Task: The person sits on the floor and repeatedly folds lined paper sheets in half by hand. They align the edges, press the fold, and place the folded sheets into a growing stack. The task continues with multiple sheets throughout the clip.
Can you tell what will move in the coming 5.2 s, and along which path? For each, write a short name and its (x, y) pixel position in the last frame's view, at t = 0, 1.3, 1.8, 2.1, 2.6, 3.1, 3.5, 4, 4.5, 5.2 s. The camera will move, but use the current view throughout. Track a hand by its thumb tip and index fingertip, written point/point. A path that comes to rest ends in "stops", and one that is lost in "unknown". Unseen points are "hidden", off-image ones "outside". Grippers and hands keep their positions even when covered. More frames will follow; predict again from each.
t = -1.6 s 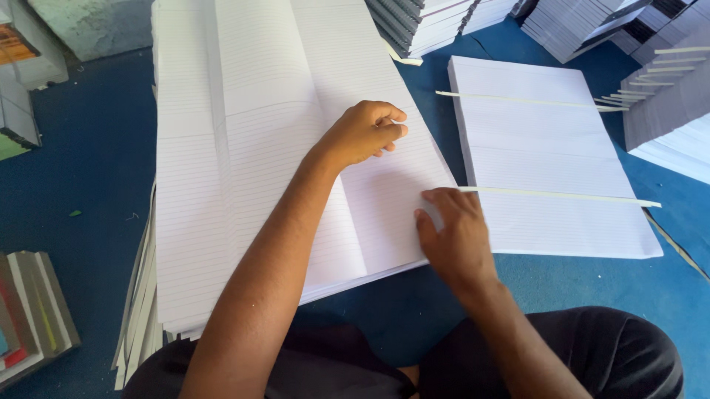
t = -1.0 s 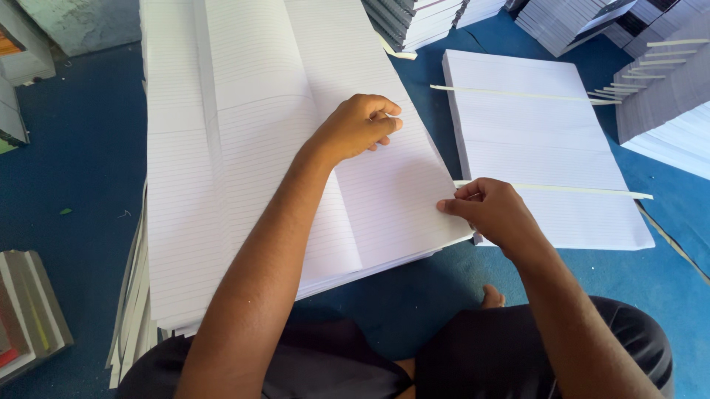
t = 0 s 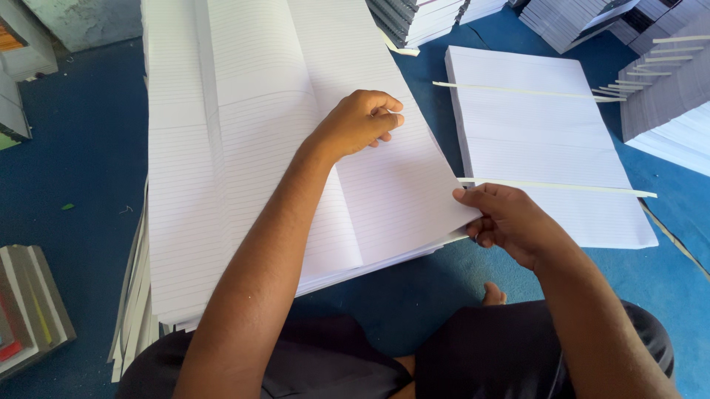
left hand: (400, 119)/(397, 110) (378, 72)/(361, 75) (358, 64)/(350, 74) (347, 59)/(353, 71) (349, 58)/(358, 71) (343, 63)/(346, 71) (369, 68)/(366, 79) (379, 81)/(364, 79) (374, 85)/(368, 80) (366, 97)/(374, 80)
right hand: (461, 189)/(460, 210) (397, 224)/(420, 244) (401, 246)/(429, 260) (411, 255)/(441, 262) (418, 259)/(443, 265) (424, 254)/(455, 264) stops

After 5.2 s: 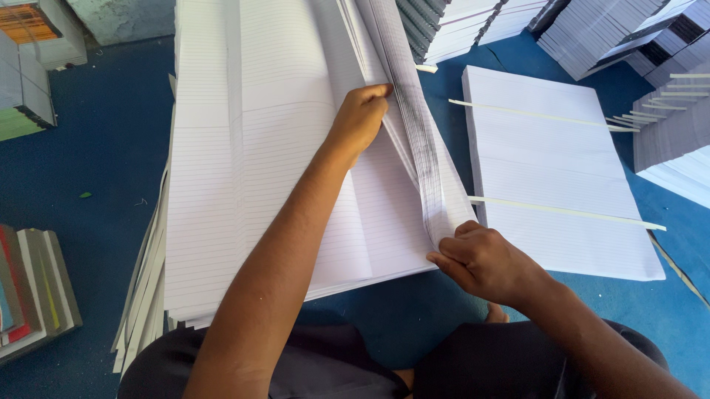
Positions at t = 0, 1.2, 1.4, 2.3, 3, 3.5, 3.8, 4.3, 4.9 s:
left hand: (382, 106)/(390, 90) (403, 97)/(400, 96) (396, 104)/(399, 104) (410, 100)/(394, 94) (403, 106)/(403, 103) (390, 106)/(396, 83) (416, 99)/(396, 91) (408, 106)/(406, 100) (396, 108)/(402, 83)

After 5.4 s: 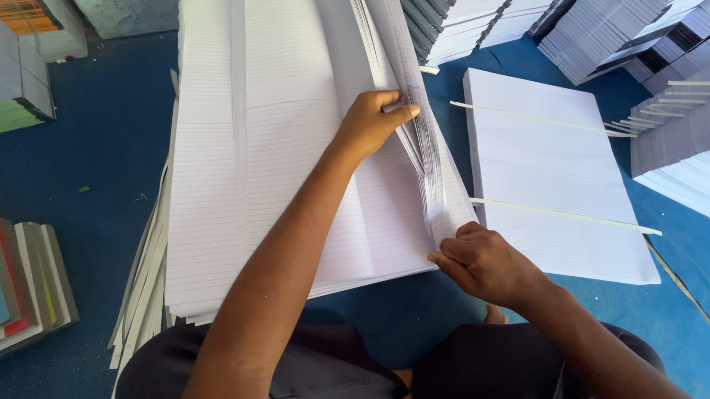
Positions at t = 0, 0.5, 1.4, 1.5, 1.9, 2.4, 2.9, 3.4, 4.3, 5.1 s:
left hand: (417, 109)/(400, 97) (411, 115)/(410, 113) (421, 110)/(400, 95) (421, 113)/(400, 95) (417, 116)/(404, 95) (411, 119)/(407, 95) (403, 115)/(401, 94) (421, 114)/(400, 91) (407, 115)/(403, 85) (419, 117)/(399, 90)

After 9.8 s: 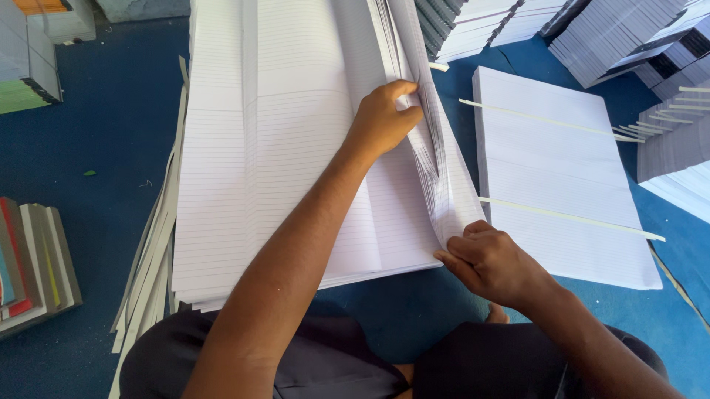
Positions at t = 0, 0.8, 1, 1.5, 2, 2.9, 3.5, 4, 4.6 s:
left hand: (419, 109)/(415, 85) (436, 113)/(420, 117) (434, 112)/(421, 112) (429, 113)/(420, 112) (420, 118)/(416, 121) (415, 121)/(412, 84) (422, 109)/(415, 106) (433, 107)/(413, 92) (431, 108)/(418, 91)

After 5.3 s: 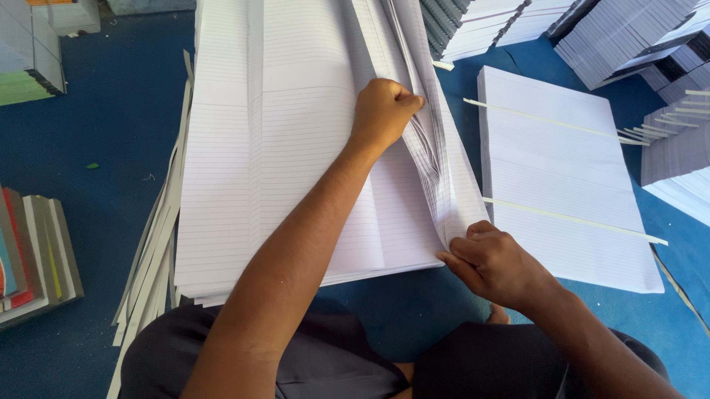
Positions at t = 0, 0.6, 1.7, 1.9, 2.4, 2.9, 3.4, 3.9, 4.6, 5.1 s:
left hand: (423, 100)/(413, 116) (426, 98)/(414, 113) (431, 93)/(416, 91) (430, 93)/(415, 87) (429, 94)/(418, 88) (417, 98)/(416, 93) (412, 94)/(407, 83) (431, 96)/(410, 80) (426, 98)/(419, 88) (412, 100)/(413, 79)

